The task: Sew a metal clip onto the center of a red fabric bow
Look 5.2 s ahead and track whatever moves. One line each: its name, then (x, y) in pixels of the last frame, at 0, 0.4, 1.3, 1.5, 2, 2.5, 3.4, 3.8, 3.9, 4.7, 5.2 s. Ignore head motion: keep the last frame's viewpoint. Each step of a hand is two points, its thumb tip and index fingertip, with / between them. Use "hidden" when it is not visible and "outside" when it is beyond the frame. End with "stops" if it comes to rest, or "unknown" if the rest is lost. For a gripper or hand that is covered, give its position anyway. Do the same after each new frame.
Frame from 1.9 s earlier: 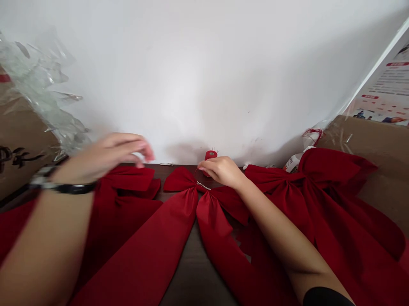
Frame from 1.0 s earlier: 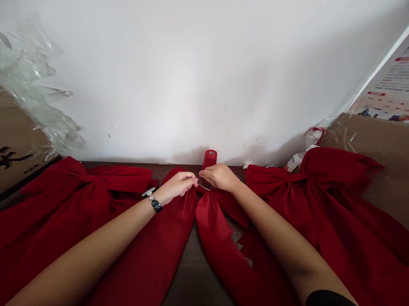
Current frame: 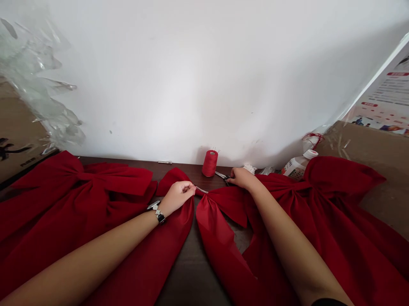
black-handled scissors: (226, 178) (226, 178) (203, 189) (205, 179) (194, 184) (201, 180) (190, 187) (190, 187) (188, 187) (231, 174) (231, 171)
left hand: (197, 187)/(191, 195) (198, 196)/(188, 202) (154, 165)/(152, 172) (153, 165)/(153, 170) (173, 176)/(164, 184) (172, 176)/(162, 185) (174, 189)/(162, 196) (176, 190)/(165, 198) (176, 191)/(166, 198) (176, 186)/(165, 198) (185, 173)/(177, 187)
right hand: (228, 181)/(232, 179) (230, 184)/(233, 183) (205, 196)/(209, 202) (210, 182)/(206, 194) (202, 177)/(195, 204) (208, 182)/(199, 198) (195, 189)/(190, 207) (196, 190)/(195, 207) (193, 193)/(195, 207) (231, 191)/(224, 175) (236, 181)/(235, 167)

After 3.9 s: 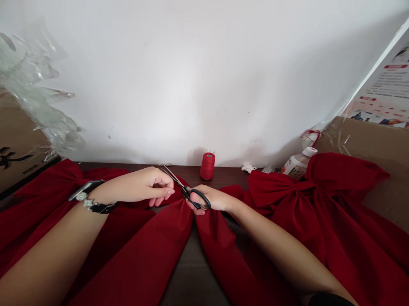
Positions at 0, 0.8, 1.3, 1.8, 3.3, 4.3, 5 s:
black-handled scissors: (186, 190) (229, 175) (231, 171) (225, 175) stops
left hand: (174, 194)/(164, 201) (173, 189)/(162, 201) (181, 176)/(173, 190) (188, 176)/(186, 185) (195, 187)/(195, 196) stops
right hand: (190, 196)/(194, 209) (228, 193)/(221, 176) (236, 181)/(234, 167) (216, 161)/(218, 150) (199, 193)/(201, 195) (200, 197)/(200, 195) (201, 197)/(202, 195)

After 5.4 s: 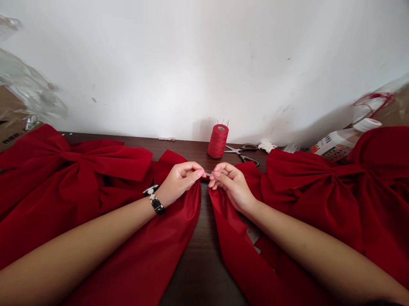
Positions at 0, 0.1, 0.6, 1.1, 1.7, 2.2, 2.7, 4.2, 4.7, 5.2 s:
left hand: (204, 170)/(204, 178) (205, 170)/(204, 178) (207, 170)/(204, 178) (205, 168)/(202, 174) (164, 122)/(164, 131) (210, 174)/(205, 184) (203, 166)/(198, 175) (206, 173)/(201, 181) stops
right hand: (213, 173)/(216, 173) (214, 173)/(215, 172) (213, 172)/(211, 173) (209, 178)/(209, 182) (199, 211)/(199, 216) (211, 180)/(210, 183) (208, 177)/(208, 176) (207, 182)/(204, 184) stops

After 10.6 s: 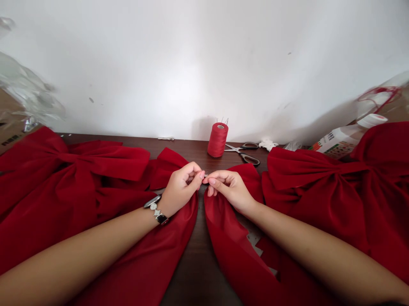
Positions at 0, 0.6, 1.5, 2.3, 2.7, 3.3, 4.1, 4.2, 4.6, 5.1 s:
sewing needle: (207, 176) (207, 176) (207, 176) (208, 176) (208, 177) (207, 177) (206, 189) stops
left hand: (205, 173)/(201, 182) (205, 173)/(200, 181) (205, 173)/(201, 181) (206, 173)/(201, 182) (207, 173)/(202, 182) (207, 173)/(202, 183) (209, 174)/(204, 185) (209, 175)/(204, 185) (209, 175)/(204, 186) (212, 178)/(204, 190)
right hand: (208, 180)/(203, 184) (208, 180)/(203, 184) (207, 180)/(202, 184) (208, 180)/(202, 185) (208, 179)/(204, 186) (207, 180)/(204, 188) (208, 179)/(210, 178) stops

